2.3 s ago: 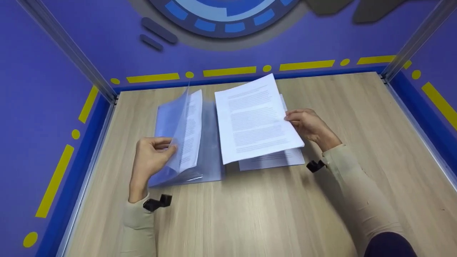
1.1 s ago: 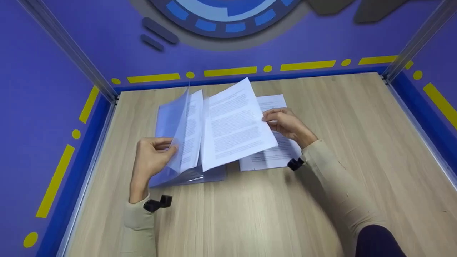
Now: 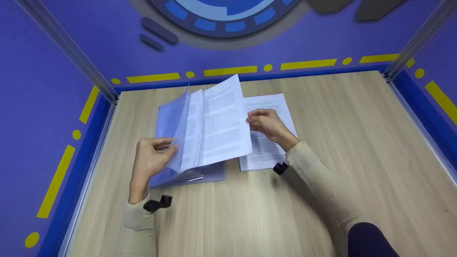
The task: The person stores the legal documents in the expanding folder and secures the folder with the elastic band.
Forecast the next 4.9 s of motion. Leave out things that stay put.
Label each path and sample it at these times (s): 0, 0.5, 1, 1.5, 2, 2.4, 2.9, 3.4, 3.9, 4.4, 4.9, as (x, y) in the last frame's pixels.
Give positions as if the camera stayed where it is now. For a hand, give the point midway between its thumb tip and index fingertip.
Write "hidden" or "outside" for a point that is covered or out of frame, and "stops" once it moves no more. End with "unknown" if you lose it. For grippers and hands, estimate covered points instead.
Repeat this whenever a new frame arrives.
white printed document: (220, 124) (216, 127) (213, 130) (211, 130) (209, 130) (207, 131) stops
right hand: (249, 122) (239, 125) (229, 128) (223, 129) (220, 127) (216, 130) (214, 132) (209, 133) (208, 133) (213, 132) (220, 131)

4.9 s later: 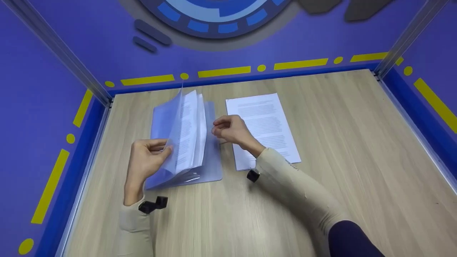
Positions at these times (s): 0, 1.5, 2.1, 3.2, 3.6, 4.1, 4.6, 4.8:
right hand: (216, 132) (276, 128) (284, 131) (284, 131) (284, 131) (285, 129) (289, 128) (289, 128)

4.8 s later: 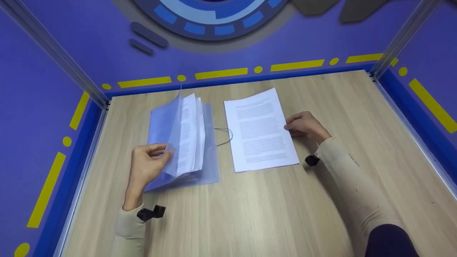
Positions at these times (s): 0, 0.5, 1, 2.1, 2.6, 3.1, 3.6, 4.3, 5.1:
white printed document: (259, 130) (261, 128) (266, 126) (252, 124) (245, 126) (237, 127) (226, 129) (223, 128) (216, 130)
right hand: (287, 129) (288, 130) (293, 128) (280, 124) (274, 126) (267, 126) (255, 126) (250, 124) (240, 128)

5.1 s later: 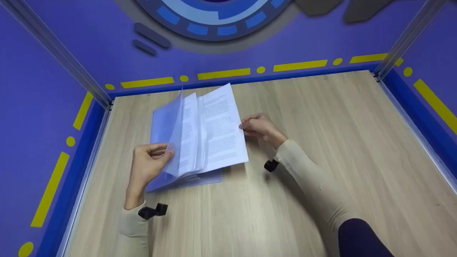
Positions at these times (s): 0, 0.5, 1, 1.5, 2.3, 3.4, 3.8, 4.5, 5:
white printed document: (218, 131) (214, 133) (211, 135) (209, 136) (204, 136) hidden hidden hidden hidden
left hand: (175, 151) (174, 151) (176, 151) (176, 152) (177, 152) (192, 153) (200, 154) (202, 152) (204, 159)
right hand: (242, 128) (232, 133) (223, 135) (216, 137) (209, 140) (223, 134) (232, 128) (241, 127) (240, 132)

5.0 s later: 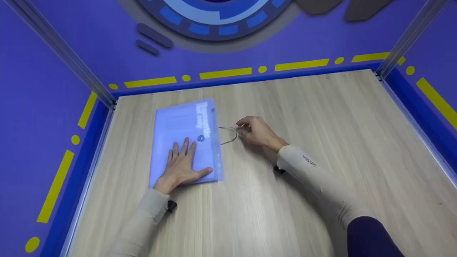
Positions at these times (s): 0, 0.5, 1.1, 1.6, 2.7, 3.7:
right hand: (241, 131) (238, 134) (225, 136) (217, 137) (205, 141) (203, 141)

